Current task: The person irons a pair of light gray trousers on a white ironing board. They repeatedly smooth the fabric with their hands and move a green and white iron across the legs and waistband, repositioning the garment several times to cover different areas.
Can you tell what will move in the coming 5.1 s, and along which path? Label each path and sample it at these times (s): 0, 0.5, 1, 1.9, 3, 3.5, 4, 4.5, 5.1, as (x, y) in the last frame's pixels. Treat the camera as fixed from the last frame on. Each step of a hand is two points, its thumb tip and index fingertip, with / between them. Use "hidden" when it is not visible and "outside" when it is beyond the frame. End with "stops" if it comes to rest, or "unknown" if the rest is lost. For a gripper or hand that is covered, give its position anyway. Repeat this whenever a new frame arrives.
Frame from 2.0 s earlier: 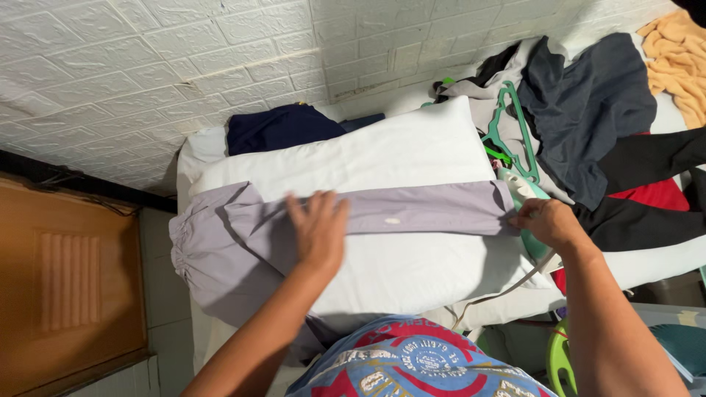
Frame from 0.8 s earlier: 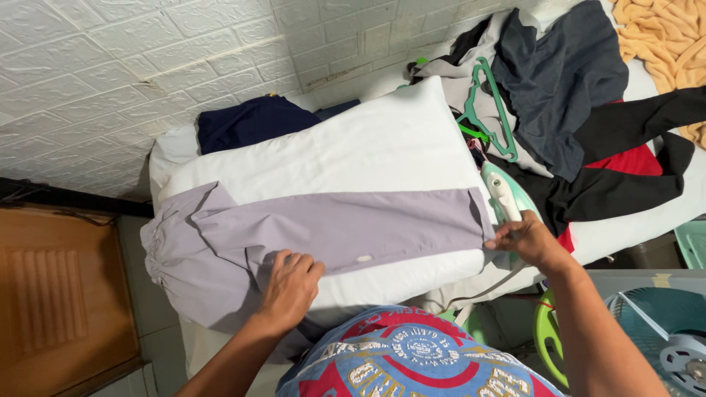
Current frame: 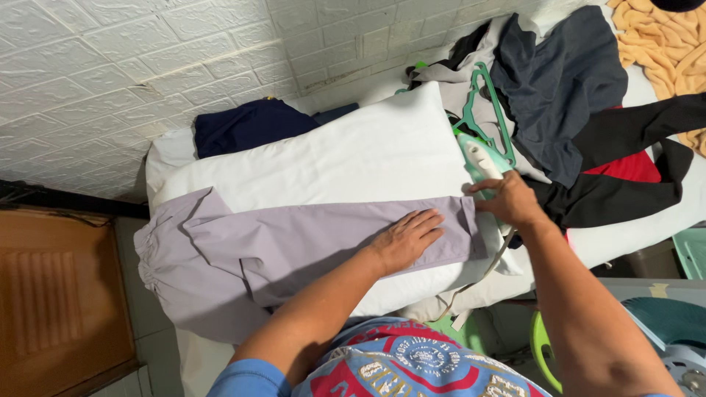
light gray trousers: (285, 249) (288, 245) (282, 239) (293, 235) (292, 228) (291, 226) stops
green and white iron: (488, 171) (491, 170) (525, 209) (516, 238) (521, 236) (519, 232) (526, 225) (517, 227) (498, 178)
left hand: (422, 242)/(441, 230) (428, 257)/(445, 232) (386, 185)/(379, 191) (456, 208)/(446, 208) (462, 203)/(461, 205) (467, 201)/(473, 197) (454, 200)/(463, 192) (449, 178)/(432, 184) (406, 192)/(400, 188)
right hand: (474, 209)/(484, 188) (478, 201)/(481, 196) (515, 235)/(512, 228) (476, 251)/(479, 256) (477, 251)/(490, 259) (476, 247)/(489, 250) (482, 254)/(502, 249) (489, 246)/(502, 245) (470, 202)/(481, 198)

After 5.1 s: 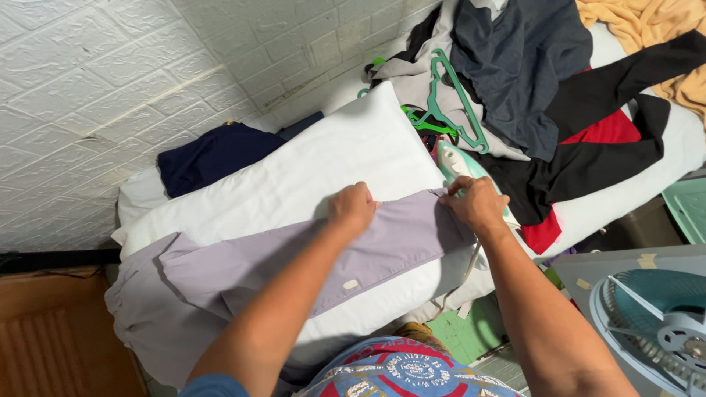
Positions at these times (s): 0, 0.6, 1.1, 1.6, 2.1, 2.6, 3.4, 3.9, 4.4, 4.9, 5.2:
light gray trousers: (256, 262) (263, 270) (269, 275) (256, 281) (233, 289) (227, 305) (266, 290) (268, 287) (267, 287) (256, 289) (250, 294)
green and white iron: (463, 174) (472, 175) (503, 177) (385, 243) (310, 259) (369, 271) (441, 264) (433, 249) (432, 230) (413, 257) (396, 231)
left hand: (374, 203)/(368, 200) (398, 267)/(395, 223) (392, 291)/(395, 255) (244, 248)/(231, 242) (299, 333)/(292, 316) (272, 353)/(278, 349) (320, 234)/(305, 233) (317, 235)/(304, 234) (316, 237)/(303, 233) (316, 222)/(302, 231) (313, 233)/(299, 233)
right hand: (440, 203)/(451, 196) (448, 201)/(460, 198) (501, 196)/(512, 168) (393, 254)/(394, 225) (314, 268)/(315, 240) (384, 288)/(369, 261) (440, 267)/(463, 263) (433, 240)/(453, 248) (433, 220)/(448, 229) (410, 249)/(430, 248) (397, 227)/(417, 230)

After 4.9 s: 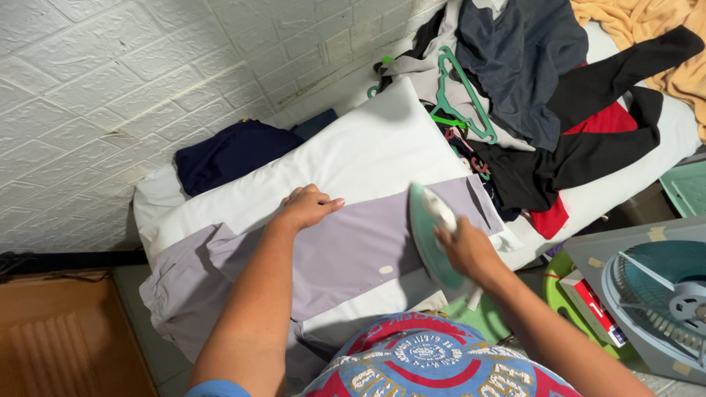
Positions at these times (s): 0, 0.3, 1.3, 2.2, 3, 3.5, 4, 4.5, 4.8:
light gray trousers: (307, 256) (304, 258) (274, 307) (274, 307) (277, 286) stops
green and white iron: (439, 237) (422, 212) (375, 231) (357, 287) (541, 262) (445, 245) (410, 209) (424, 228) (418, 226)
left hand: (345, 205)/(330, 214) (343, 215)/(328, 216) (296, 245)/(287, 239) (302, 303)/(305, 287) (255, 271)/(244, 244) (393, 289)/(377, 244) (397, 290)/(379, 248) (395, 289)/(376, 245) (384, 277)/(367, 238)
right hand: (437, 230)/(456, 229) (424, 208)/(442, 212) (380, 239)/(378, 212) (366, 307)/(359, 279) (534, 263)/(541, 238) (447, 239)/(461, 226) (409, 197)/(428, 193) (426, 220)/(445, 218) (418, 225)/(434, 218)

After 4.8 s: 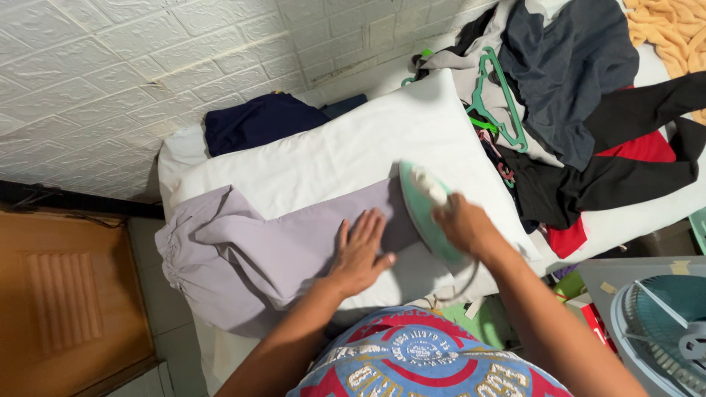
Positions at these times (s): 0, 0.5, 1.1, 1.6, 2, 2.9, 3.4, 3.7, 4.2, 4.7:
light gray trousers: (281, 248) (300, 248) (295, 245) (296, 242) (294, 244) (257, 266) (257, 266) (257, 266) (268, 260) (270, 259)
green and white iron: (432, 212) (404, 216) (415, 245) (431, 237) (414, 210) (525, 130) (458, 127) (457, 128) (455, 126) (462, 118)
left hand: (391, 256)/(381, 216) (324, 208)/(315, 203) (321, 205)/(315, 202) (321, 209)/(315, 202) (320, 209)/(313, 201) (334, 226)/(328, 214) (326, 267)/(334, 251) (219, 258)/(219, 241) (183, 276)/(154, 277) (163, 269)/(163, 277)
right hand: (434, 210)/(450, 206) (406, 215)/(422, 214) (415, 245)/(431, 239) (427, 233)/(447, 232) (415, 202)/(432, 204) (524, 173)/(531, 144) (451, 160)/(457, 144) (452, 161)/(457, 148) (458, 171)/(475, 151) (470, 143)/(473, 130)

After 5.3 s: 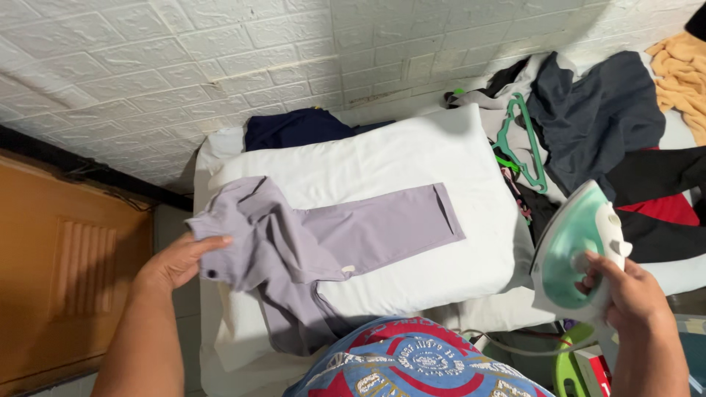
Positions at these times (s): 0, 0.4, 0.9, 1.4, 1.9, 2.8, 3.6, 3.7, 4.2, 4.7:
light gray trousers: (298, 245) (404, 208) (388, 198) (376, 192) (368, 186) (353, 171) (350, 217) (347, 217) (362, 227) (358, 217)
green and white iron: (578, 251) (589, 271) (627, 301) (622, 285) (599, 265) (548, 192) (597, 264) (591, 258) (503, 245) (483, 233)
left hand: (229, 241)/(233, 226) (398, 177)/(417, 179) unknown
right hand: (591, 254)/(588, 261) (606, 271)/(601, 276) (646, 303)/(641, 310) (634, 287)/(631, 295) (610, 266)/(612, 269) (527, 213)/(528, 200) (590, 271)/(581, 263) (590, 266)/(583, 257) (514, 252)/(530, 228) (490, 235)/(494, 211)

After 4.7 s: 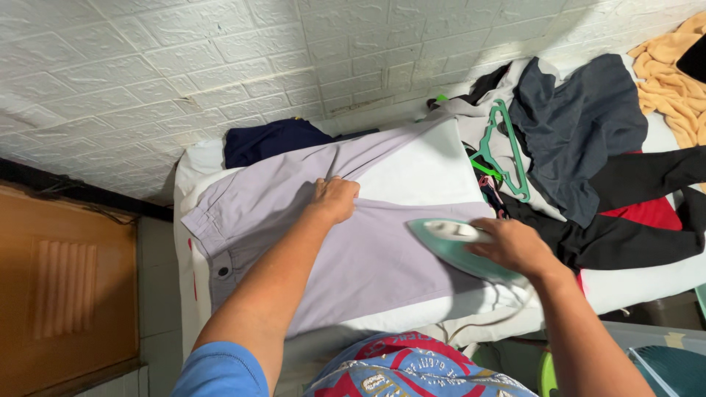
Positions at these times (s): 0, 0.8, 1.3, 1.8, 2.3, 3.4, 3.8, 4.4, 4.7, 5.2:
light gray trousers: (336, 234) (319, 216) (335, 214) (343, 211) (345, 207) (355, 207) (354, 201) (343, 196) (356, 204) (354, 217)
green and white iron: (463, 247) (562, 269) (569, 275) (538, 274) (515, 289) (528, 276) (551, 258) (525, 270) (528, 270) (518, 289)
left hand: (352, 206)/(354, 200) (433, 200)/(418, 201) (452, 191)/(444, 198) (475, 202)/(462, 204) (476, 200)/(465, 204) (490, 185)/(478, 186) (475, 181)/(489, 169) (445, 189)/(439, 191) (441, 188)/(450, 180) (436, 272)/(438, 235)
right hand: (470, 249)/(474, 224) (566, 272)/(582, 250) (581, 279)/(595, 253) (534, 262)/(531, 270) (507, 258)/(504, 267) (521, 255)/(522, 268) (538, 258)/(539, 258) (481, 269)/(489, 287) (485, 272)/(487, 285) (516, 280)/(521, 286)

